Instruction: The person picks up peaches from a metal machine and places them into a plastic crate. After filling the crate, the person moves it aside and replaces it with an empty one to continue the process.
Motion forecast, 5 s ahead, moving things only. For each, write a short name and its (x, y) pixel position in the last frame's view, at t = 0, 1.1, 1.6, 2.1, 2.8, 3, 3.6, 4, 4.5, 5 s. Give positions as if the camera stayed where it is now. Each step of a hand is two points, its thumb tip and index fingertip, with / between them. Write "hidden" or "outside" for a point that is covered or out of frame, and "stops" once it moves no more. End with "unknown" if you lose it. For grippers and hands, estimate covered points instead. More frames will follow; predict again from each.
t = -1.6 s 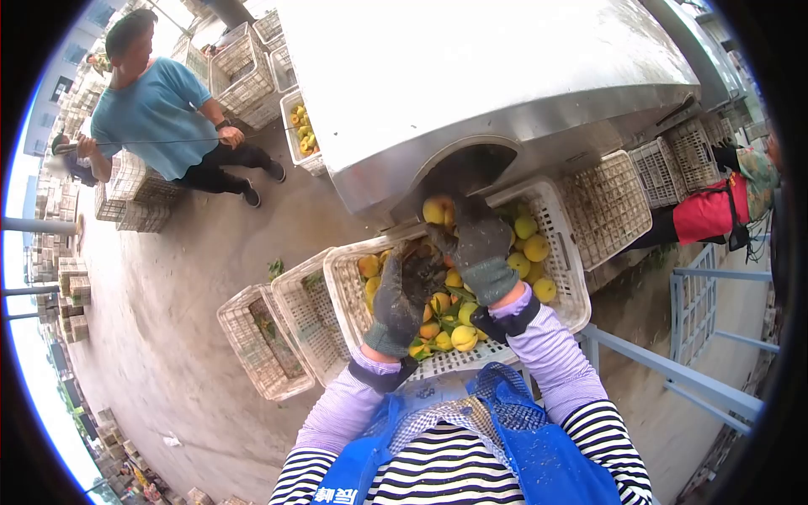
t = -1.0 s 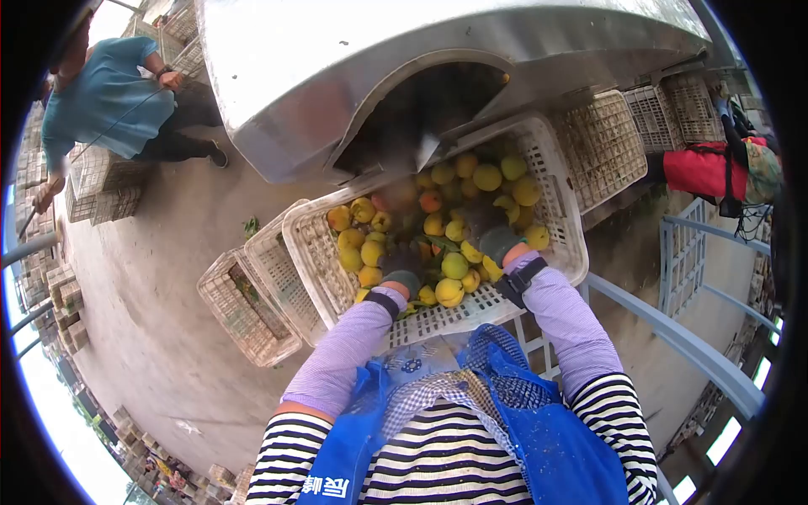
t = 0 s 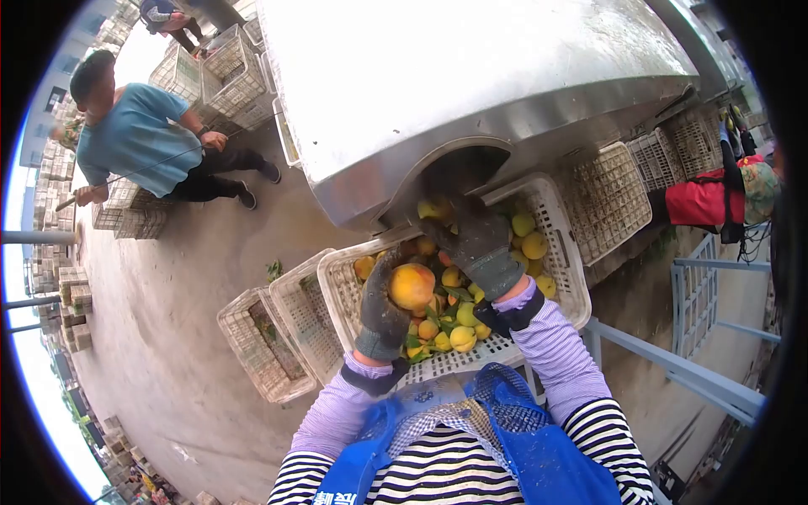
golden yellow peach: hidden hidden (505, 295) (467, 295) hidden hidden hidden hidden hidden hidden
yellow-green peach: hidden hidden hidden (445, 334) (399, 274) (417, 274) (422, 183) hidden hidden hidden
left hand: (424, 281)/(412, 248) (449, 300)/(441, 279) (469, 314)/(469, 292) (446, 304)/(452, 281) (387, 271)/(413, 253) (396, 276)/(420, 256) (394, 266)/(406, 253) (463, 311)/(461, 288) (461, 307)/(455, 288) (458, 301)/(450, 281)
right hand: (431, 223)/(447, 194) (457, 213)/(466, 197) (499, 314)/(505, 278) (462, 326)/(484, 268) (415, 233)/(442, 178) (411, 302)/(435, 239) (413, 198)/(429, 163) (501, 271)/(490, 260) (493, 301)/(501, 268) (506, 294)/(489, 269)

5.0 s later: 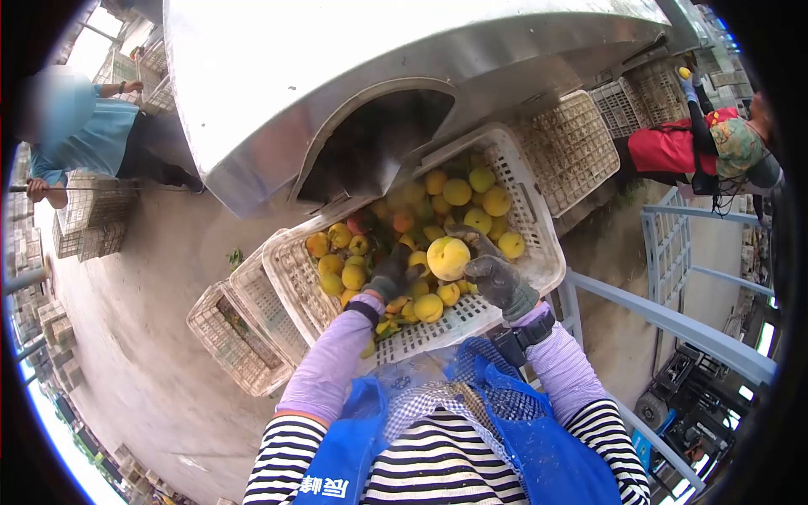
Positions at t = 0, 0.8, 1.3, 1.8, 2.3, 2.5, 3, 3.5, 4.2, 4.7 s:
white plastic crate of peaches: (414, 246) (414, 246) (414, 246) (414, 246) (414, 246) (414, 246) (414, 246) (414, 246) (413, 263) (413, 263)
large yellow peach: (448, 258) (413, 255) (404, 219) (358, 151) hidden hidden hidden hidden hidden hidden
yellow peach: hidden (366, 268) (359, 260) (341, 261) (375, 223) (359, 163) hidden hidden hidden hidden
yellow-orange peach: hidden (383, 333) (381, 324) (352, 329) (369, 313) (361, 301) (382, 277) (370, 186) hidden hidden
left hand: (421, 270)/(409, 249) (378, 288)/(361, 245) (368, 278)/(342, 233) (335, 283)/(337, 238) (353, 256)/(361, 221) (344, 255)/(345, 223) (358, 257)/(373, 233) (343, 247)/(355, 228) (304, 317)/(300, 315) (311, 323)/(309, 320)
right hand: (472, 264)/(449, 236) (390, 297)/(419, 207) (387, 262)/(415, 190) (342, 178)/(364, 128) (373, 255)/(389, 194) (350, 178)/(368, 135) (374, 312)/(382, 236) (369, 202)/(376, 161) (527, 219)/(538, 202) (528, 213)/(540, 197)

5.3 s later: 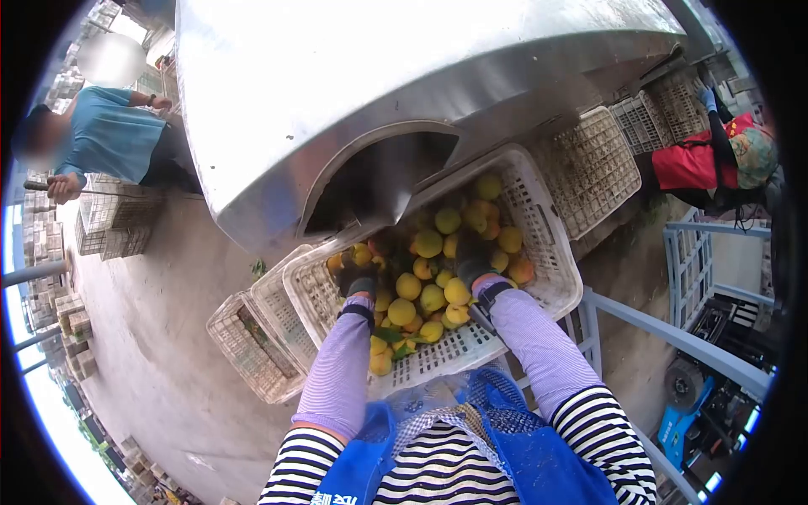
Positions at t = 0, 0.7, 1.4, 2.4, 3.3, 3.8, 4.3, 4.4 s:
pale yellow peach: hidden (437, 293) (368, 171) hidden hidden hidden hidden hidden
yellow peach: hidden (407, 331) (353, 294) hidden hidden hidden hidden hidden
creased yellow peach: hidden hidden hidden hidden (436, 266) (390, 220) hidden hidden
large yellow-green peach: hidden hidden hidden hidden (420, 311) (386, 305) (365, 276) (374, 281)
left hand: (371, 258)/(348, 252) (411, 307)/(411, 275) (335, 291)/(354, 263) (355, 273)/(364, 254) (418, 278)/(428, 257) (368, 273)/(383, 253) (372, 283)/(366, 253) (362, 283)/(371, 252)
right hand: (447, 258)/(457, 234) (425, 329)/(457, 262) (353, 209)/(375, 155) (357, 206)/(377, 160) (450, 274)/(438, 239) (377, 248)/(399, 190) (364, 222)/(380, 170) (379, 304)/(389, 231)

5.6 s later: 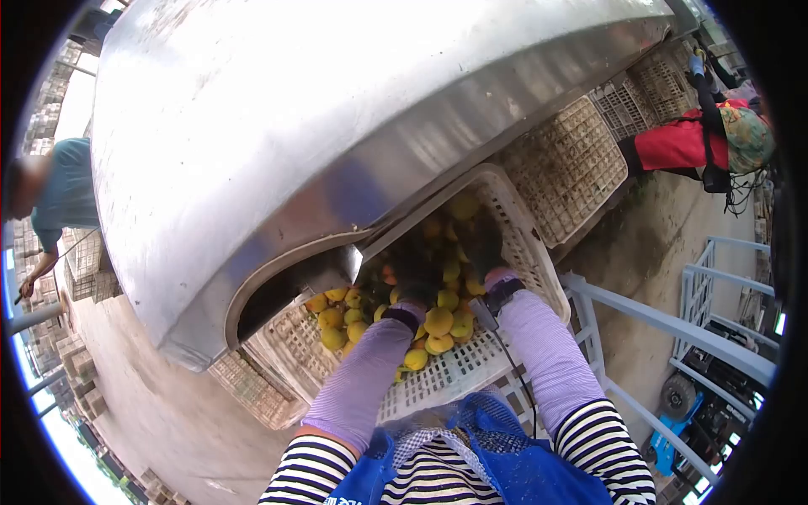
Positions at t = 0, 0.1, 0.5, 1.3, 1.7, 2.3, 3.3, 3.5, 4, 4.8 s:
large yellow peach: hidden hidden hidden (377, 385) (364, 397) (322, 292) hidden hidden hidden hidden
orange peach with red blush: hidden hidden hidden hidden hidden (322, 355) (361, 386) (347, 389) (372, 380) (322, 281)
green peach with leaves: hidden hidden hidden (375, 419) (366, 430) (334, 395) (347, 422) (353, 426) (339, 428) (330, 395)
left hand: (432, 251)/(416, 229) (437, 257)/(427, 235) (447, 239)/(440, 214) (366, 404)/(366, 357) (357, 408)/(351, 366) (306, 370)/(319, 338) (327, 393)/(326, 352) (354, 408)/(347, 367) (332, 409)/(349, 366) (326, 380)/(317, 356)
right hand: (460, 223)/(471, 210) (456, 225)/(465, 211) (453, 230)/(463, 209) (402, 409)/(381, 353) (365, 424)/(366, 364) (318, 310)/(332, 261) (367, 396)/(351, 358) (352, 416)/(350, 351) (385, 408)/(376, 350) (307, 298)/(329, 258)

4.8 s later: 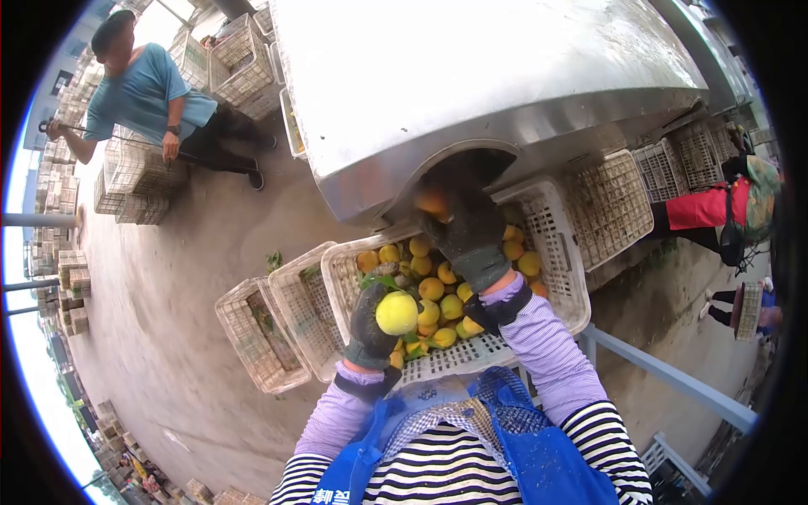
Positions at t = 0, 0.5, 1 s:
green peach with leaves: (396, 313) (427, 289) (431, 287)
left hand: (399, 297)/(397, 273) (397, 274)/(430, 264) (410, 280)/(431, 267)
right hand: (415, 214)/(446, 186) (427, 314)/(432, 257) (433, 318)/(451, 260)

